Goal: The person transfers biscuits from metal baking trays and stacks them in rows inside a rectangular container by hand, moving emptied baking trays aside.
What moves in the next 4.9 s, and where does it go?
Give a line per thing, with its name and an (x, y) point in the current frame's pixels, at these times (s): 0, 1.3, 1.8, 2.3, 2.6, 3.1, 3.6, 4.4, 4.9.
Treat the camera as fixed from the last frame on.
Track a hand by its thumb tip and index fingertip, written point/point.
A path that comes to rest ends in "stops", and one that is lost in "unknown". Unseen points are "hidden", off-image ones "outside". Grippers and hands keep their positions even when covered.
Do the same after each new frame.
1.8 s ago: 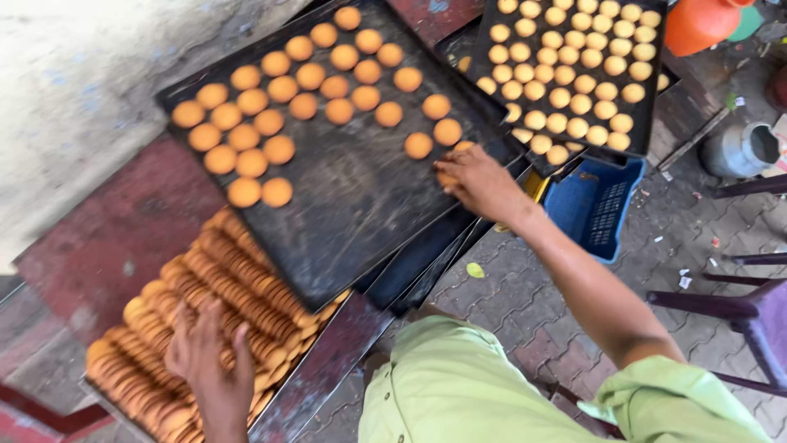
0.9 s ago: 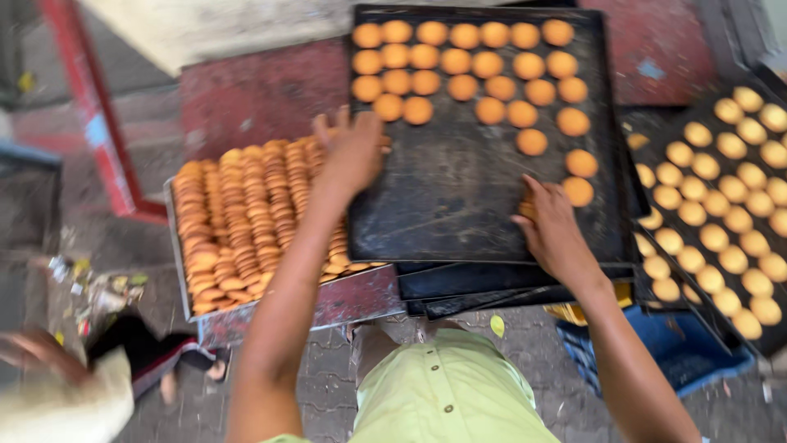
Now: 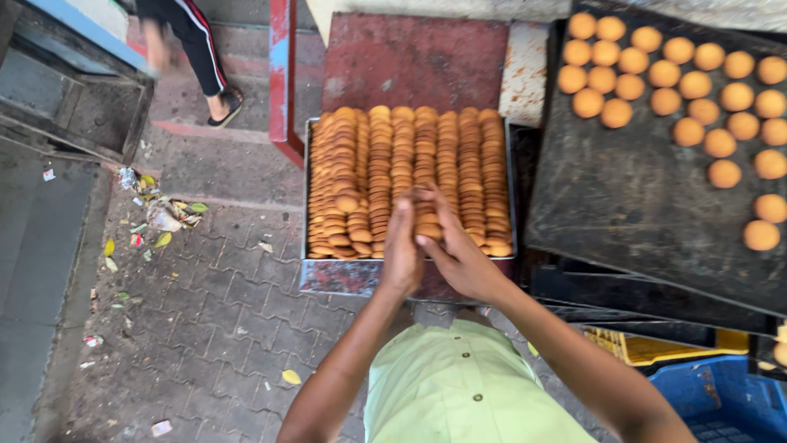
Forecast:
stack of golden-brown biscuits: (427, 219) (348, 214) (350, 214) (372, 215) (372, 215) hidden hidden hidden hidden
stack of golden-brown biscuits: hidden hidden hidden hidden hidden (761, 279) (710, 236) (665, 179) (635, 190)
left hand: (403, 202)/(425, 193) (337, 214)/(353, 194) (340, 213)/(342, 190) (356, 220)/(340, 190) (434, 214)/(427, 180) (633, 170)/(636, 138) (624, 192)/(636, 167) (585, 138)/(569, 108) (612, 162)/(600, 134)
right hand: (420, 237)/(436, 184) (355, 241)/(368, 199) (360, 239)/(369, 204) (378, 240)/(391, 193) (583, 210)/(601, 190) (753, 289)/outside (705, 248)/(729, 227) (654, 191)/(682, 160) (625, 212)/(647, 165)

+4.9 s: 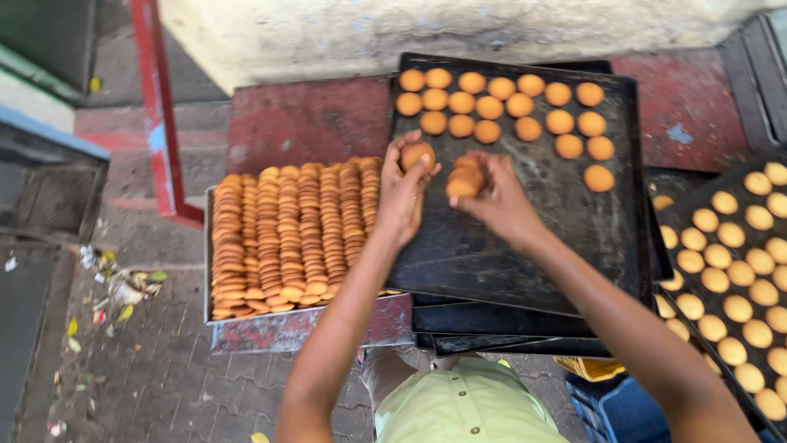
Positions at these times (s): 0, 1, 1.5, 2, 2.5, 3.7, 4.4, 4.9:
stack of golden-brown biscuits: (465, 180) (238, 222) (249, 180) (241, 178) (246, 182) stops
stack of golden-brown biscuits: hidden hidden hidden hidden hidden (469, 149) (476, 131) (287, 218)
left hand: (431, 158)/(418, 135) (193, 204)/(219, 180) (178, 170)/(180, 155) (213, 182)/(210, 159) (227, 163)/(228, 142) (433, 143)/(433, 106) (450, 129)/(456, 95) (266, 204)/(272, 178)
right hand: (453, 202)/(468, 155) (216, 258)/(210, 195) (238, 208)/(229, 158) (229, 215)/(231, 140) (283, 183)/(285, 144) (454, 157)/(477, 134) (457, 153)/(479, 99) (284, 253)/(294, 185)

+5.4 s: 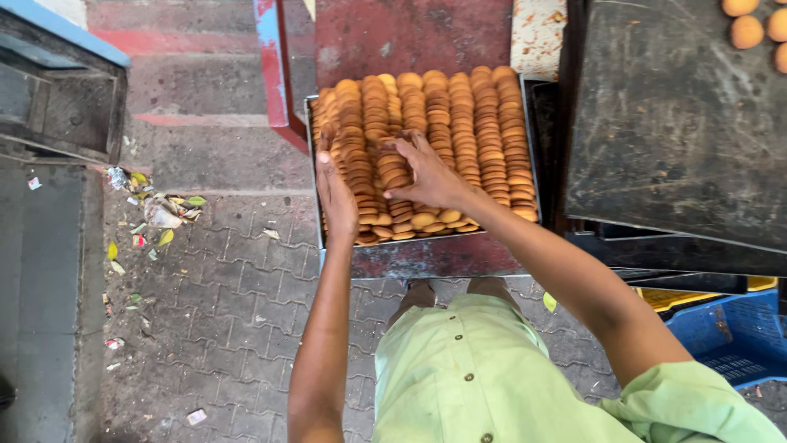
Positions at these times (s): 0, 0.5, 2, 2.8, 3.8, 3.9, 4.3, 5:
stack of golden-brown biscuits: hidden hidden outside (570, 190) (388, 192) (387, 192) (393, 185) (393, 185)
left hand: (325, 157)/(326, 133) (360, 173)/(342, 147) (720, 85)/(737, 46) (537, 182)/(546, 153) (370, 214)/(361, 180) (373, 214)/(360, 180) (388, 230)/(365, 194) (383, 226)/(360, 195)
right hand: (385, 197)/(383, 143) (385, 187)/(392, 138) (780, 122)/outside (565, 226)/(576, 161) (400, 212)/(390, 174) (403, 212)/(389, 174) (405, 215)/(389, 192) (416, 224)/(386, 202)

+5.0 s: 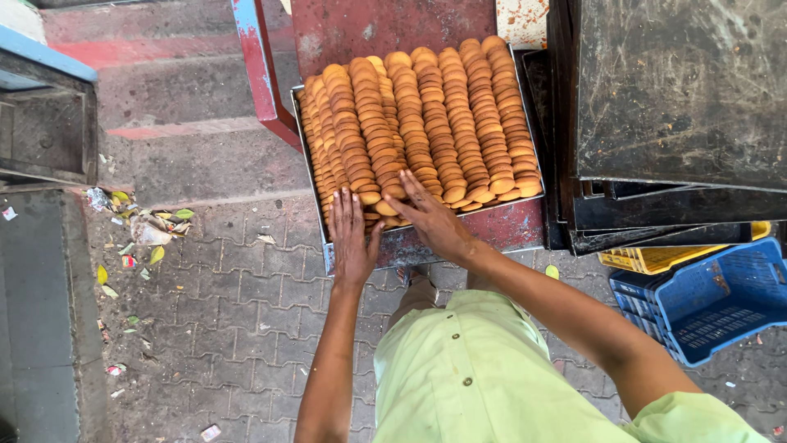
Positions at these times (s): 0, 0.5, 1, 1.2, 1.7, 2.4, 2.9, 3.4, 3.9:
left hand: (383, 222)/(356, 192) (378, 221)/(346, 191) (378, 227)/(342, 196) (384, 238)/(349, 203) (384, 245)/(349, 206) (375, 236)/(370, 208) (381, 238)/(374, 205) (384, 236)/(377, 202) (376, 238)/(356, 203)
right hand: (417, 216)/(384, 196) (403, 218)/(391, 198) (390, 236)/(389, 208) (393, 230)/(391, 212) (395, 239)/(390, 214) (404, 235)/(388, 223) stops

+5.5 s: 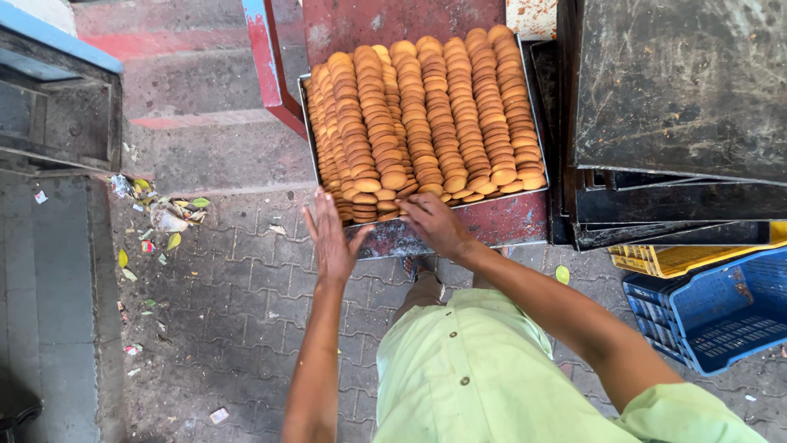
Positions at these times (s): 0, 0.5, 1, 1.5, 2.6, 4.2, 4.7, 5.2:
stack of golden-brown biscuits: hidden hidden hidden hidden hidden hidden outside (763, 10)
left hand: (375, 229)/(329, 194) (428, 228)/(382, 204) (420, 191)/(395, 177) (392, 233)/(335, 223) (397, 222)/(352, 189) outside outside outside
right hand: (403, 220)/(398, 201) (609, 134)/(623, 114) unknown

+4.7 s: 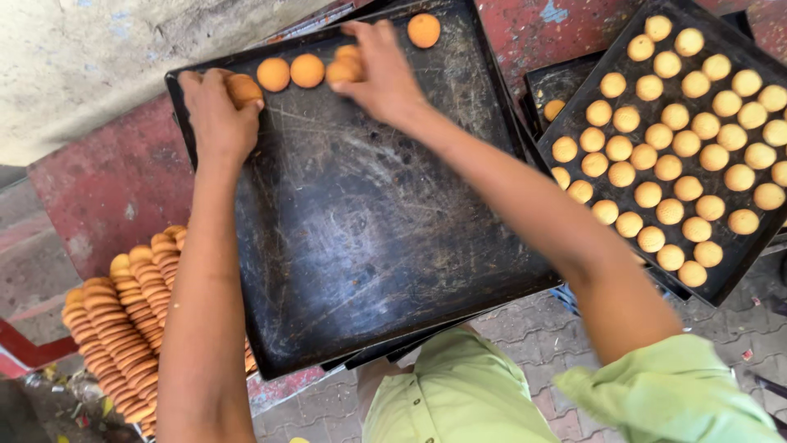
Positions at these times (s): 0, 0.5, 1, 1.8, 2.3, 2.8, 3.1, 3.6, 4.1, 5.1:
black baking tray of pale yellow biscuits: (676, 145) (676, 145) (676, 145) (676, 145) (676, 145) (676, 145) (676, 145) (676, 145) (710, 119) (783, 104)
stack of golden-brown biscuits: (346, 68) (425, 39) (344, 48) (168, 281) (174, 265) (151, 280) (158, 293) hidden hidden hidden
small handful of golden-brown biscuits: (242, 90) (320, 59) (147, 239) (185, 226) (186, 229) (186, 236) (186, 236) hidden hidden hidden
left hand: (263, 101)/(234, 76) (327, 63)/(303, 50) (135, 248)/(113, 229) (165, 254)/(157, 232) (145, 237)/(156, 231) (129, 225)/(149, 225) (130, 226)/(144, 210) (357, 268)/(349, 232) (590, 109)/(565, 80) (540, 137)/(521, 135)
right hand: (344, 81)/(356, 34) (411, 59)/(428, 10) (335, 72)/(341, 23) (184, 297)/(150, 263) (181, 294)/(151, 244) (166, 297)/(160, 251) (189, 318)/(168, 270) (676, 219)/(693, 206) (764, 218)/(739, 225) outside

